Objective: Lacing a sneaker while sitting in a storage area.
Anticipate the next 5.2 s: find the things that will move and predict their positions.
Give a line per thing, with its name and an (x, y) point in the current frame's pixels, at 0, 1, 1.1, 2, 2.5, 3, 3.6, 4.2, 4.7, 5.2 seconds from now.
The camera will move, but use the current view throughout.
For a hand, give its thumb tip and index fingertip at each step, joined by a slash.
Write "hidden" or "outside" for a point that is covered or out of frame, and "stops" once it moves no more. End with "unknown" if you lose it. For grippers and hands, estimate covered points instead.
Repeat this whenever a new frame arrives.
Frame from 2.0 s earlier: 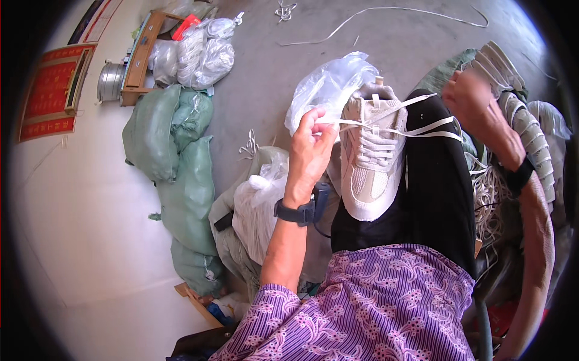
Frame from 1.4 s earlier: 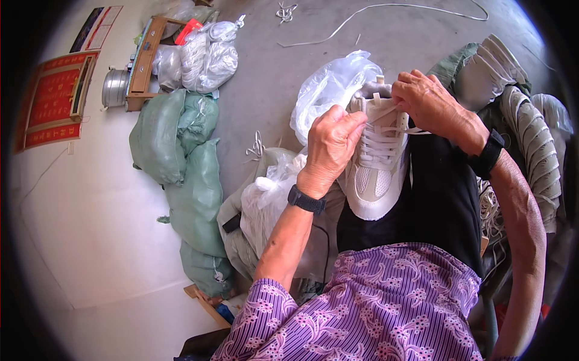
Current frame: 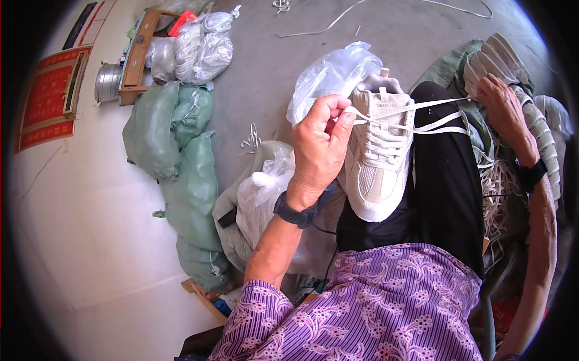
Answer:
flat white shoelace: (384, 125) (386, 125) (385, 125) (394, 133) (390, 144) (393, 130) (407, 118) (411, 122) (390, 120) (394, 141)
left hand: (348, 114)/(348, 105) (372, 122)/(373, 116) (372, 123)/(374, 116) (398, 118)/(403, 118) (404, 120)/(406, 125) (389, 116)/(390, 119) (402, 127)/(399, 125) (407, 131)/(408, 133) (382, 96)/(384, 98) (419, 116)/(416, 108)
right hand: (481, 94)/(483, 94) (478, 96)/(479, 96) (449, 105)/(452, 103) (418, 133)/(421, 133) (421, 129)/(413, 111) (416, 124)/(415, 115) (410, 55)/(408, 77) unknown

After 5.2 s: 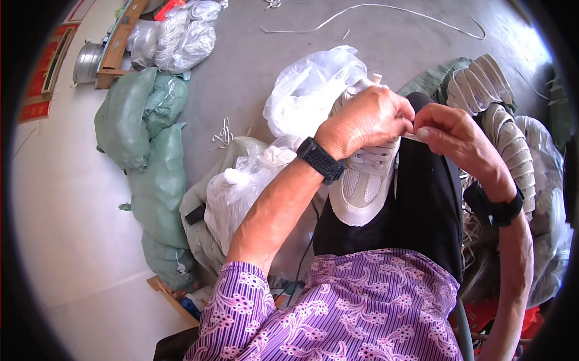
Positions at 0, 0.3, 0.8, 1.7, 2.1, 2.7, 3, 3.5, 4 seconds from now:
flat white shoelace: (380, 147) (378, 150) (371, 127) stops
left hand: (407, 125)/(404, 116) (408, 130)/(401, 129) (319, 95)/(328, 101) (234, 111)/(243, 110) (204, 134)/(212, 130) (200, 158)/(206, 152) (195, 163)/(199, 157) (217, 144)/(222, 137) (249, 128)/(263, 127)
right hand: (422, 130)/(421, 132) (456, 133)/(450, 138) (496, 165)/(496, 162) (520, 169)/(515, 164) (454, 129)/(455, 101) (413, 133)/(412, 128) (409, 133)/(410, 130) (409, 138)/(409, 130) (413, 129)/(411, 118)

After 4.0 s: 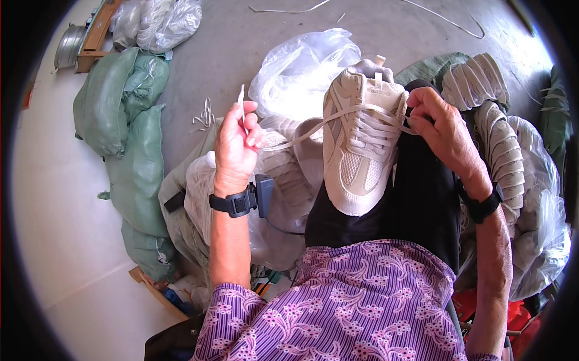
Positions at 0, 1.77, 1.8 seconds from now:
left hand: (235, 106)/(251, 106) (344, 99)/(344, 108) (344, 99)/(344, 109)

